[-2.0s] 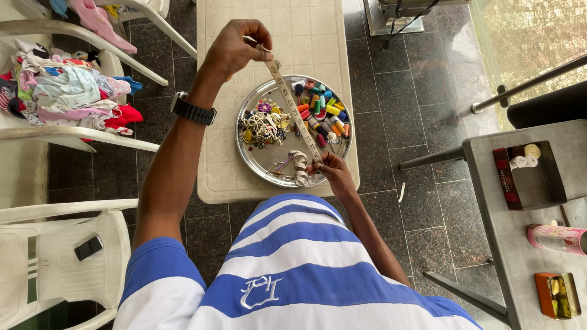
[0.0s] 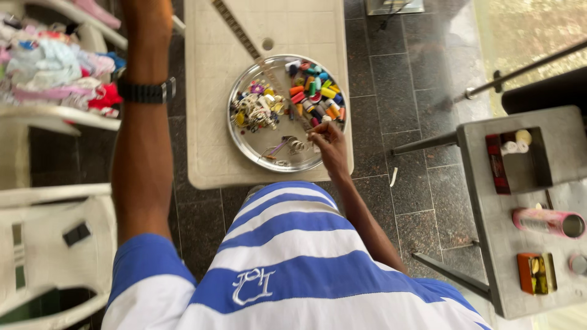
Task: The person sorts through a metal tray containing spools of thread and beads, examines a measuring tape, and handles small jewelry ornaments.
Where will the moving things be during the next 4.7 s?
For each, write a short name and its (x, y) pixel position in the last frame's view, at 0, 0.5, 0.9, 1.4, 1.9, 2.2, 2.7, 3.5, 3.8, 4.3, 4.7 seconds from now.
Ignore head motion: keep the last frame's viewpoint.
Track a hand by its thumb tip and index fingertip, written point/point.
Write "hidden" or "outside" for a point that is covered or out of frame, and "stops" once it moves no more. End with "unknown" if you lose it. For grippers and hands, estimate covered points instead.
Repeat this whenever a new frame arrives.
white measuring tape: (275, 84) (256, 72) (253, 76) (265, 114) (287, 132) (293, 137) (304, 123) (292, 128) (296, 126) (296, 129) (289, 130)
right hand: (309, 135)/(311, 134) (301, 136)/(307, 134) (296, 138)/(302, 136) (297, 127)/(299, 124) (268, 130)/(275, 107) (277, 129)/(284, 111) (293, 119)/(299, 108) (299, 118)/(305, 109) (299, 118)/(306, 106) (296, 123)/(299, 104) (295, 122)/(300, 111)

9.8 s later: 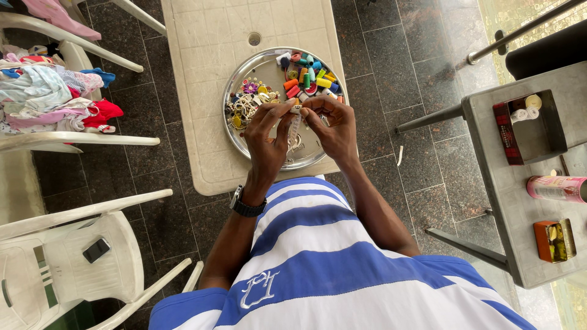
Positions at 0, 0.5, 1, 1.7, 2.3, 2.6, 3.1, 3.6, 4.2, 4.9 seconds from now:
left hand: (292, 115)/(291, 99) (289, 113)/(290, 98) (291, 112)/(291, 103) (291, 113)/(286, 107) (292, 113)/(289, 108) (292, 115)/(285, 106) (291, 114)/(285, 106) (290, 114)/(286, 110) stops

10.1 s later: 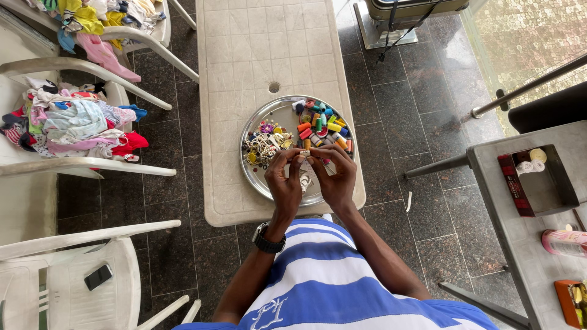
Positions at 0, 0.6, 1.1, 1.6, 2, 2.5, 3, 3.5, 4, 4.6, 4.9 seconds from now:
white measuring tape: (305, 164) (310, 163) (316, 159) (320, 158) (325, 157) (327, 157) (329, 156) (329, 157) (319, 161) (306, 165) (300, 166)
left hand: (302, 156)/(303, 150) (308, 157)/(306, 147) (315, 157)/(312, 145) (318, 156)/(317, 148) (322, 154)/(321, 148) (324, 156)/(325, 147) (327, 155)/(326, 146) (326, 158)/(325, 144) (316, 157)/(314, 146) (305, 158)/(302, 146) (296, 158)/(295, 148)
right hand: (309, 159)/(311, 149) (313, 160)/(316, 146) (321, 156)/(321, 145) (325, 160)/(326, 149) (329, 158)/(329, 152) (330, 159)/(330, 152) (332, 161)/(332, 150) (333, 159)/(330, 151) (322, 158)/(320, 149) (310, 160)/(310, 147) (302, 163)/(304, 148)

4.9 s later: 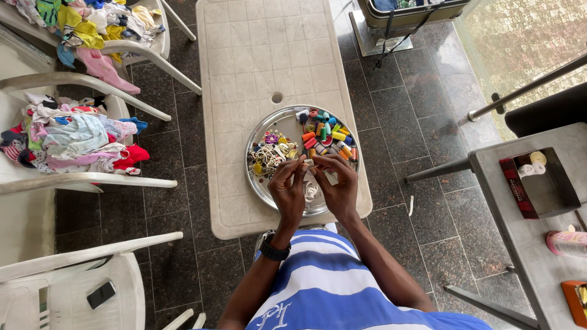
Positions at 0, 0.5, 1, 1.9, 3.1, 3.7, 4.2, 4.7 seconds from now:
white measuring tape: (309, 174) (306, 174) (311, 171) (325, 160) (317, 157) stops
left hand: (305, 166)/(304, 156) (304, 167)/(302, 156) (308, 166)/(309, 153) (321, 157)/(320, 143) (314, 153)/(313, 143) (316, 154)/(315, 146) (318, 157)/(317, 147) (316, 156)/(316, 151)
right hand: (311, 171)/(313, 156) (307, 171)/(310, 157) (313, 169)/(316, 153) (326, 161)/(327, 149) (321, 157)/(321, 142) (322, 157)/(325, 147) stops

